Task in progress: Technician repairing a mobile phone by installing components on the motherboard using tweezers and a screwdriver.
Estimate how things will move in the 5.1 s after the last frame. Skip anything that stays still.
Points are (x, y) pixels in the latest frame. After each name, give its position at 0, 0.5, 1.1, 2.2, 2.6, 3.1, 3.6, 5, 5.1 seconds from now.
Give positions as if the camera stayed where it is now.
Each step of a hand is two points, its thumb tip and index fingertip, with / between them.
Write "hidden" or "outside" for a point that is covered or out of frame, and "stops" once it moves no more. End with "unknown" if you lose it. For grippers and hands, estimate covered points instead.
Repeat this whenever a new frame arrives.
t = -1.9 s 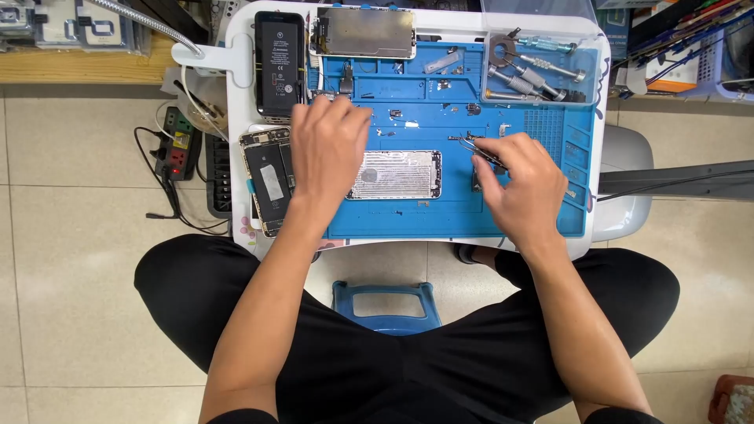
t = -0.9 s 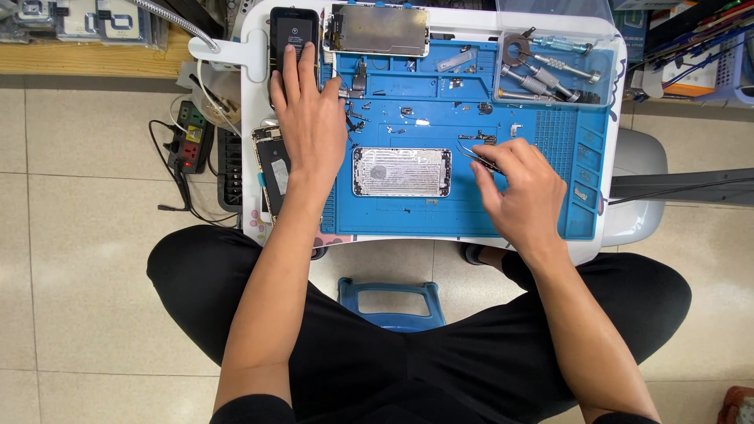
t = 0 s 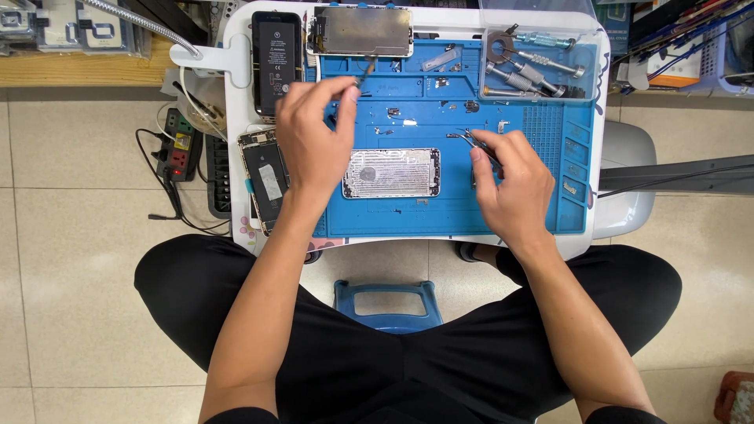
curved metal tweezers: (484, 150) (482, 160) (470, 151) (463, 169) (470, 165) (463, 172) stops
black flex cable assembly: (366, 72) (452, 140) (443, 162) (426, 167) (427, 170) (428, 168) (428, 164) stops
left hand: (353, 89)/(354, 80) (435, 166)/(439, 161) (435, 178)/(417, 164) (427, 182)/(432, 159) (426, 183)/(432, 164) (431, 182)/(437, 161) (430, 184)/(434, 155) (425, 191)/(435, 166) (425, 191)/(435, 167)
right hand: (477, 149)/(474, 135) (454, 158)/(454, 168) (456, 148)/(449, 149) (451, 175)/(450, 174) (458, 162)/(457, 186) (450, 183)/(446, 178) stops

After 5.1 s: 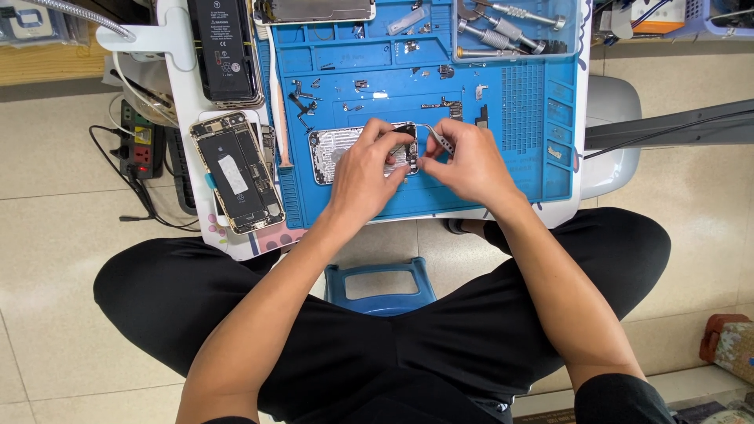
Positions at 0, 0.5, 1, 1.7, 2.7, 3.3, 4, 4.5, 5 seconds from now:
left hand: (402, 170)/(410, 143) (402, 171)/(412, 155) (400, 169)/(407, 165) (401, 171)/(406, 167) (402, 167)/(402, 158) (403, 167)/(400, 138) (402, 168)/(405, 148) stops
right hand: (424, 161)/(429, 154) (419, 160)/(425, 156) (421, 161)/(427, 155) (419, 160)/(428, 158) (420, 166)/(426, 158) (419, 156)/(424, 152) (420, 155)/(422, 149) (418, 152)/(420, 138) (417, 153)/(419, 132)

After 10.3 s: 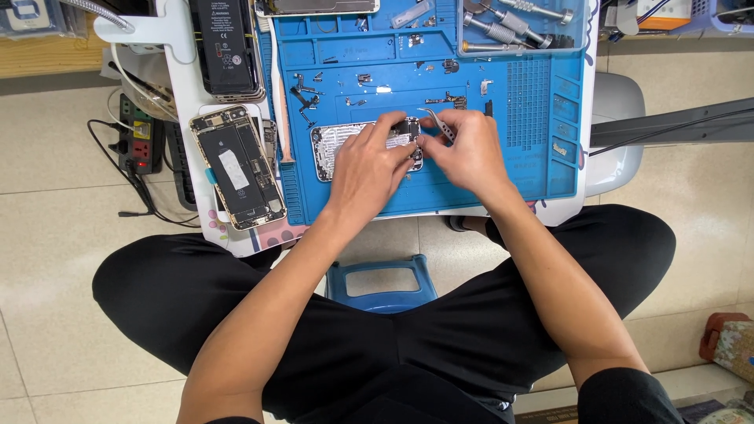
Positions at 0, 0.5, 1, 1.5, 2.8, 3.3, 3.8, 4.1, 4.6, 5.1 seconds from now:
curved metal tweezers: (445, 130) (447, 127) (443, 128) (444, 128) (446, 153) (443, 153) (444, 154) (443, 152) (448, 164) (444, 177)
right hand: (423, 137)/(423, 128) (428, 141)/(425, 128) (418, 138)/(422, 126) (425, 131)/(421, 128) (439, 150)/(440, 158) (437, 151)/(439, 157) (437, 152)/(437, 156) (440, 151)/(438, 154) (434, 161)/(432, 158) (438, 171)/(437, 163)

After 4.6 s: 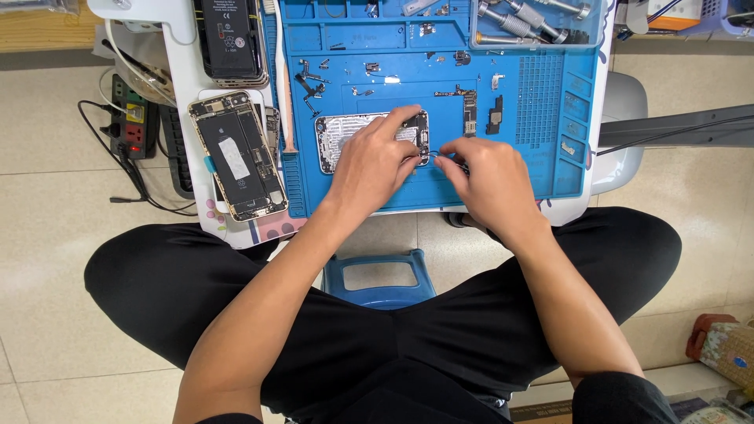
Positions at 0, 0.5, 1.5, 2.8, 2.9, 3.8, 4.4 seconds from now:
curved metal tweezers: (456, 160) (452, 173) (449, 176) (454, 150) (452, 145) (440, 137) (441, 137)
left hand: (413, 160)/(414, 156) (412, 158)/(416, 156) (413, 157)/(418, 156) (414, 159)/(418, 150) (415, 159)/(417, 148) (413, 157)/(417, 138) (411, 155)/(419, 138)

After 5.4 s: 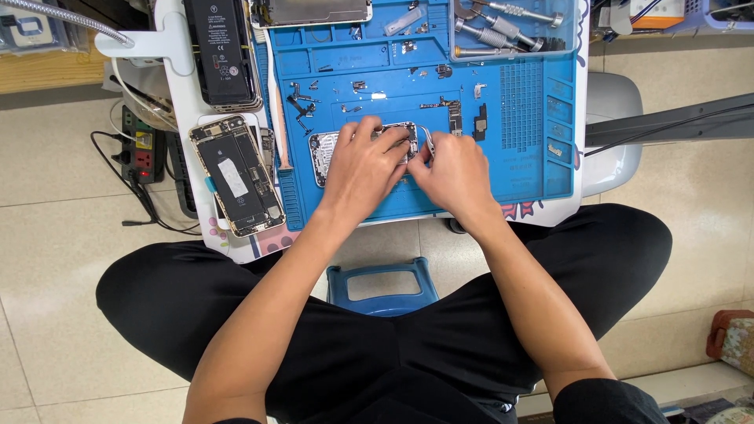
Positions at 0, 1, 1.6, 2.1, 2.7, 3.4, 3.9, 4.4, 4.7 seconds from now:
curved metal tweezers: (430, 146) (433, 147) (433, 147) (433, 146) (440, 144) (438, 145) (439, 154) (448, 145) (443, 158)
right hand: (426, 156)/(427, 163) (428, 153)/(428, 163) (426, 155)/(426, 162) (426, 155)/(425, 162) (431, 150)/(425, 161) (424, 153)/(424, 161) (420, 155)/(427, 164) (446, 145)/(445, 144) (432, 156)/(434, 158)

